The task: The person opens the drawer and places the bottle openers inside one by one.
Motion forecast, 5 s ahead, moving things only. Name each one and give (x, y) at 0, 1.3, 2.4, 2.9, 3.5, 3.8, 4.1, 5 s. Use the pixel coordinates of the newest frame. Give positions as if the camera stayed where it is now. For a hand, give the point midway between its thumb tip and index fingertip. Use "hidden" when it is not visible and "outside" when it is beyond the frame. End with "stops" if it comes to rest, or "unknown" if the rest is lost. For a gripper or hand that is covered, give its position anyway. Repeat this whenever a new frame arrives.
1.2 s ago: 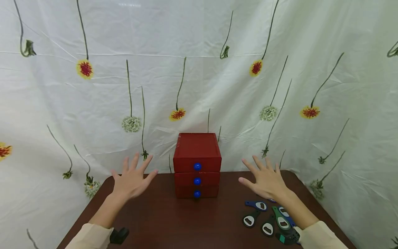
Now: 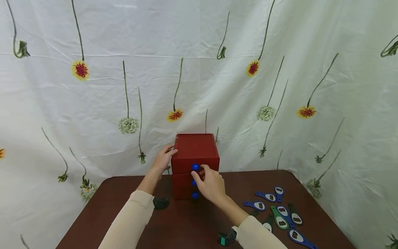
red drawer with blue knob: (195, 165) (196, 167) (196, 172) (195, 173) (196, 174) (197, 176) (198, 176) (198, 182)
right hand: (188, 169) (187, 173) (186, 181) (185, 184) (187, 188) (187, 190) (188, 190) (188, 200)

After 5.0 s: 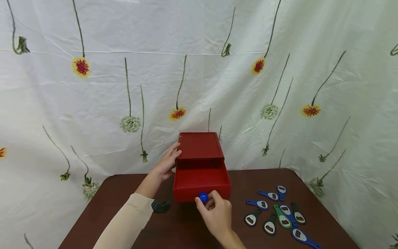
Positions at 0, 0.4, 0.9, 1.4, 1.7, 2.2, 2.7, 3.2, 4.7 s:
black bottle opener: (252, 218) (252, 218) (252, 218) (252, 218) (252, 218) (253, 219) (252, 218) (252, 205) (203, 170)
right hand: (193, 200) (192, 205) (193, 210) (222, 208) (231, 206) (238, 219) (237, 220) (238, 205) (189, 174)

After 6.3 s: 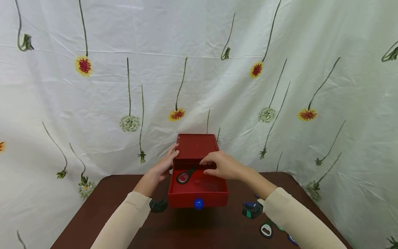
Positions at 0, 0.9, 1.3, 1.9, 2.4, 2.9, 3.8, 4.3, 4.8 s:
black bottle opener: (266, 229) (266, 229) (266, 229) (267, 226) (268, 227) (262, 217) (249, 179) (227, 170) (201, 178)
right hand: (194, 169) (227, 180) (237, 194) (253, 225) (255, 230) (247, 219) (234, 182) (213, 174) (188, 181)

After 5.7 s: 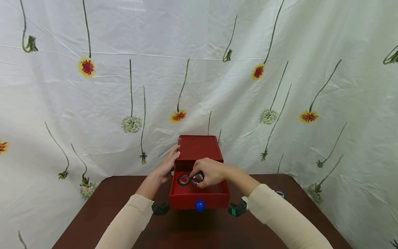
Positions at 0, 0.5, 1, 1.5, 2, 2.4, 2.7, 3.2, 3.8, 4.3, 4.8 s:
blue bottle opener: (257, 208) (257, 208) (257, 208) (257, 208) (257, 208) (257, 208) (257, 208) (255, 207) (253, 204) (252, 190) (251, 179)
right hand: (186, 181) (188, 173) (200, 169) (214, 168) (228, 174) (237, 186) (240, 194) (242, 207) (241, 206) (240, 191) (238, 179)

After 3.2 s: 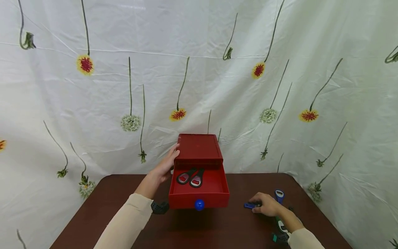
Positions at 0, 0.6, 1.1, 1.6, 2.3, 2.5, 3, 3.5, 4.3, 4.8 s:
blue bottle opener: (254, 206) (253, 204) (252, 189) (251, 178) (221, 164) (210, 167) (204, 172) (208, 176) (212, 174) (212, 174)
right hand: (242, 206) (240, 205) (239, 190) (238, 178) (209, 165) (198, 169) (193, 174) (200, 165) (207, 178) (206, 195)

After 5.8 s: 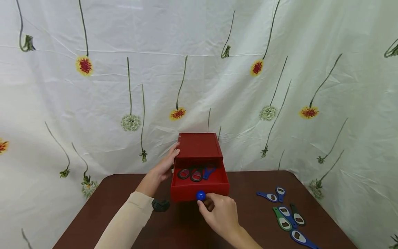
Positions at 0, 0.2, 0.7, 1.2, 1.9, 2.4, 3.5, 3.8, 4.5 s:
red drawer with blue knob: (200, 181) (200, 179) (200, 176) (199, 175) (199, 174) (199, 172) (198, 166) stops
right hand: (193, 202) (192, 197) (192, 191) (192, 190) (191, 187) (192, 184) (192, 176) (192, 175) (191, 171)

